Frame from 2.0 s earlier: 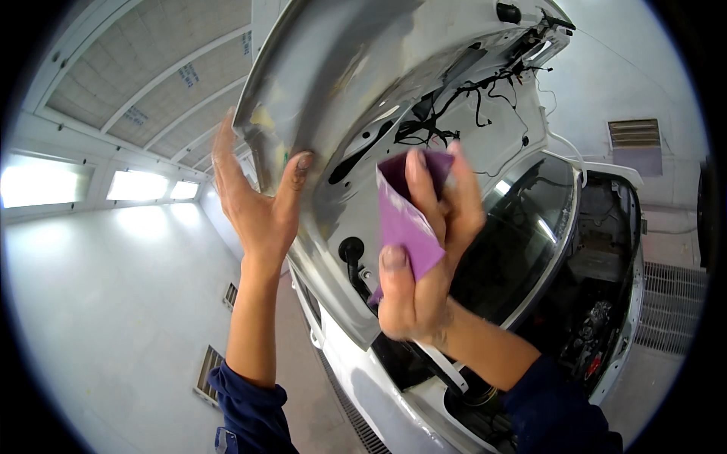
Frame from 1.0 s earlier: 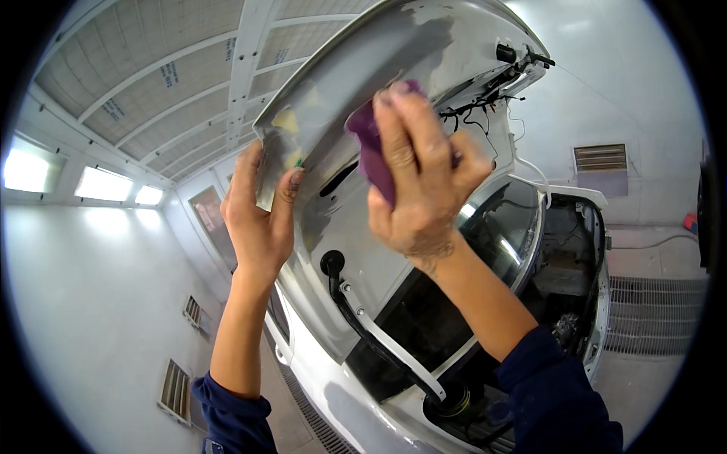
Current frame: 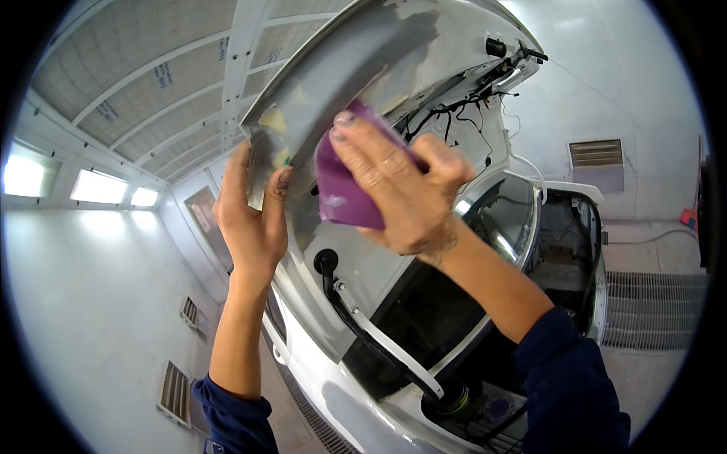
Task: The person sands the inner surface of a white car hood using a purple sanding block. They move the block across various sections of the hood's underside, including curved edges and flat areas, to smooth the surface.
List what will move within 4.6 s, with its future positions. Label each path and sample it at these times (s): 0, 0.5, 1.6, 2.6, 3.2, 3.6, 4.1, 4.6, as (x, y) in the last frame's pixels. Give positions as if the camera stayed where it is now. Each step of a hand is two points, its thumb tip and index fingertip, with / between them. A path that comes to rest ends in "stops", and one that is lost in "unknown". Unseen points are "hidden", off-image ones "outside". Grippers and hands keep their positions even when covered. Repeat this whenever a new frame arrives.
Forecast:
purple sandpaper sheet: (354, 170) (353, 169) (365, 160) (337, 195) (328, 202) (306, 230) (282, 266) (273, 235)
left hand: (286, 170)/(249, 146) (286, 169)/(250, 146) (279, 173)/(248, 147) (271, 172)/(252, 141) (239, 189)/(245, 174) (239, 203)/(247, 186) (242, 209)/(258, 194) (237, 207)/(256, 211)
right hand: (340, 212)/(349, 138) (341, 202)/(352, 136) (353, 196)/(363, 121) (317, 217)/(338, 166) (332, 207)/(305, 181) (311, 236)/(293, 214) (271, 293)/(280, 253) (263, 262)/(275, 225)

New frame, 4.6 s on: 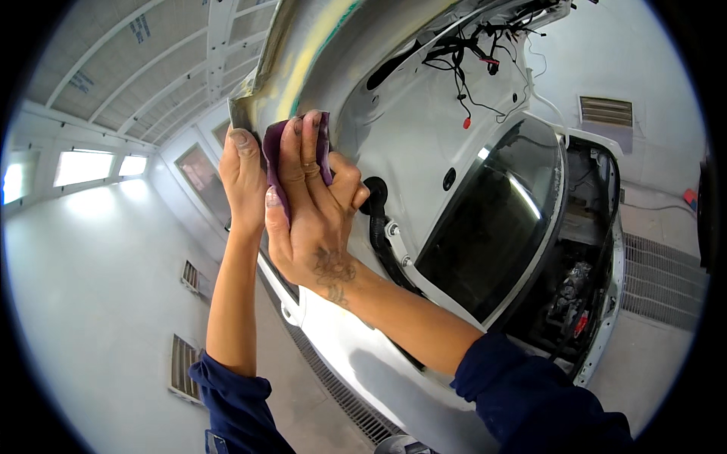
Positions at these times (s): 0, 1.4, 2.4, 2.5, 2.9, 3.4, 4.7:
purple sandpaper sheet: (293, 159) (312, 170) (336, 216) (327, 197) (317, 182) (303, 174) (322, 165)
left hand: (236, 130)/(262, 136) (222, 136)/(247, 139) (222, 138)/(242, 150) (220, 140)/(242, 151) (218, 138)/(243, 134) (229, 127)/(254, 126) (222, 131)/(246, 133)
right hand: (280, 202)/(296, 144) (290, 202)/(323, 149) (295, 251)/(341, 190) (286, 236)/(339, 178) (279, 187)/(335, 134) (281, 219)/(316, 158) (294, 164)/(338, 136)

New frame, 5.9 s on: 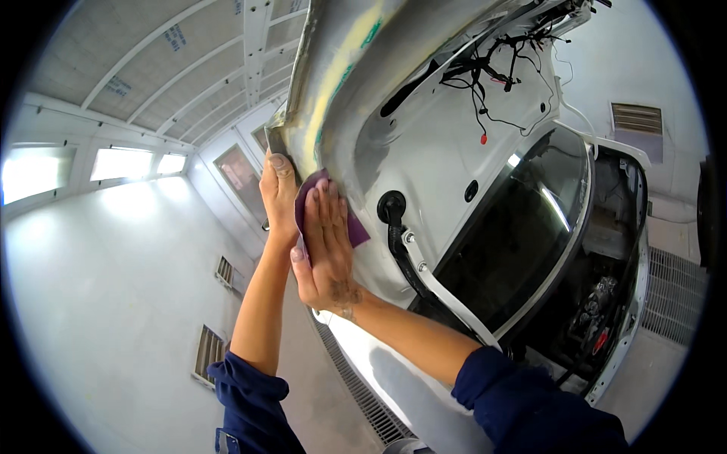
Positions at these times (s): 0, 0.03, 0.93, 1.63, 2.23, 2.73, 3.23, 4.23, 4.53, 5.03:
purple sandpaper sheet: (324, 216) (322, 210) (308, 186) (338, 293) (329, 217) (324, 208) (337, 230) (337, 218) stops
left hand: (277, 158)/(293, 166) (280, 161)/(294, 164) (278, 172)/(292, 150) (323, 278)/(306, 240) (341, 201)/(313, 202) (344, 179)/(321, 192) (345, 197)/(335, 216) (343, 198)/(335, 207) (343, 203)/(337, 210) (343, 200)/(335, 202)
right hand: (294, 244)/(311, 187) (295, 241)/(311, 182) (295, 224)/(305, 159) (336, 342)/(346, 272) (474, 434)/(462, 416) outside/(466, 444) (470, 453)/(456, 444) outside/(454, 453) outside/(447, 452) outside/(446, 451)

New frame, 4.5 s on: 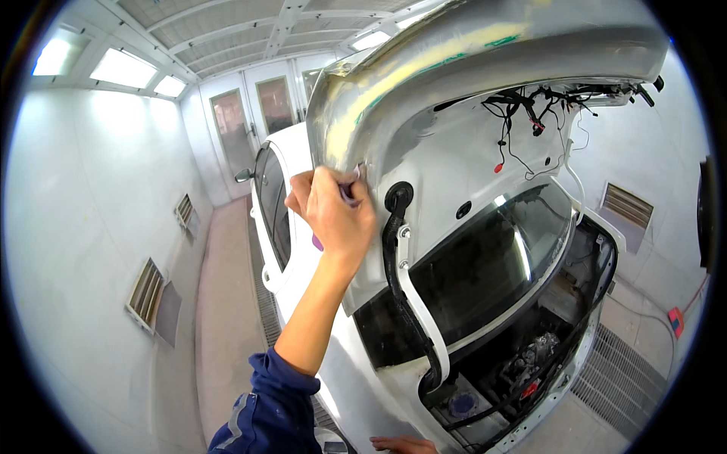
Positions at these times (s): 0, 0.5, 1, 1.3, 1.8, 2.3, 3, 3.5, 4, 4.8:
purple sandpaper sheet: (345, 194) (344, 194) (342, 196) (342, 194) (339, 145) (331, 150) (331, 178) (375, 289) (397, 195) (424, 153)
left hand: (355, 176)/(349, 181) (356, 173)/(350, 172) (353, 183)/(350, 183) (353, 180)/(349, 181) (369, 134)/(334, 134) (366, 138)/(325, 141) (355, 164)/(320, 179) (366, 277)/(398, 267) (311, 222)/(336, 155) (348, 123)/(356, 98)
right hand: outside/(375, 453) outside/(374, 452) outside/(374, 453) outside outside outside outside (353, 367)/(392, 286) (442, 216)/(383, 149) (458, 142)/(402, 97)

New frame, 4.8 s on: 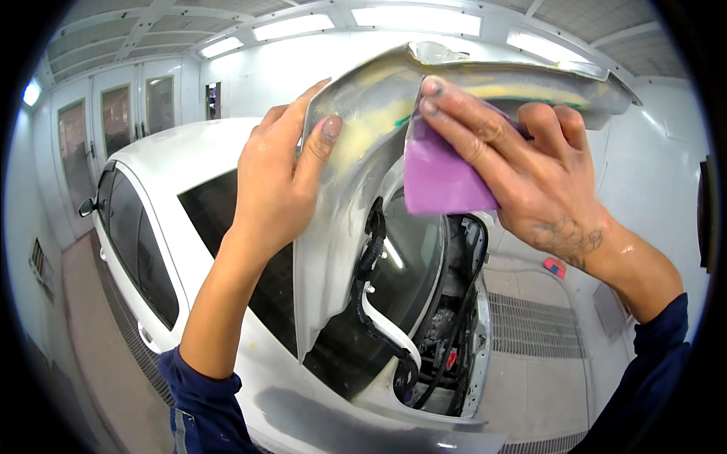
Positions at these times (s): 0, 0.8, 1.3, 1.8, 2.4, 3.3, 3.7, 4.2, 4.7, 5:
purple sandpaper sheet: (452, 165) (409, 146) (356, 155) (352, 181) (346, 178) (343, 223) (362, 197) (444, 133) (453, 154) (415, 134)
left hand: (332, 120)/(325, 88) (332, 124)/(326, 94) (315, 188)/(315, 137) (303, 233)/(306, 203) (307, 239)/(308, 199) (295, 267)/(292, 208) (292, 265)/(293, 214) (286, 270)/(286, 223) (308, 208)/(304, 172) (300, 203)/(292, 170)
right hand: (483, 157)/(446, 105) (448, 142)/(417, 86) (400, 146)/(365, 103) (386, 169)/(341, 143) (379, 168)/(358, 136) (367, 217)/(342, 183) (389, 189)/(365, 147) (486, 156)/(455, 105) (454, 186)/(422, 137) (418, 190)/(378, 121)

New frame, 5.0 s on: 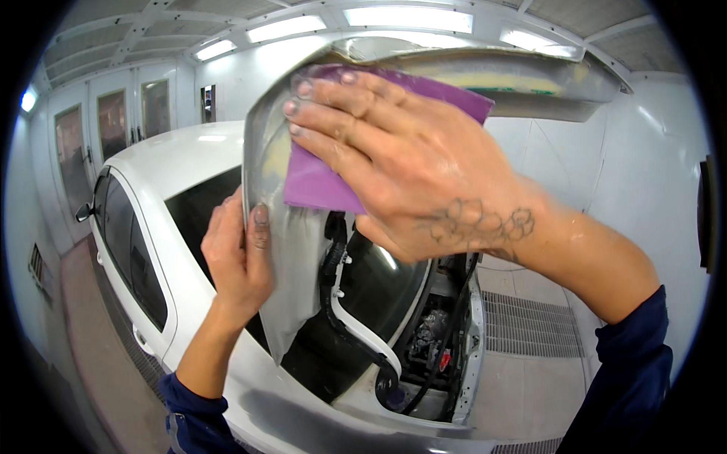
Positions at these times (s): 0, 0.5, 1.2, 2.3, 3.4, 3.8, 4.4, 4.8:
purple sandpaper sheet: (363, 138) (379, 127) (407, 113) (328, 95) (391, 137) (386, 127) (535, 126) (413, 123)
left hand: (259, 212)/(253, 180) (254, 212)/(244, 181) (258, 216)/(244, 187) (264, 217)/(253, 189) (260, 219)/(247, 192) (261, 219)/(249, 191) (256, 219)/(243, 194) (247, 219)/(235, 193)
right hand: (370, 197)/(323, 128) (393, 174)/(333, 107) (412, 161)/(359, 90) (287, 158)/(271, 75) (381, 202)/(356, 117) (354, 189)/(340, 109) (519, 162)/(514, 91) (387, 183)/(363, 111)

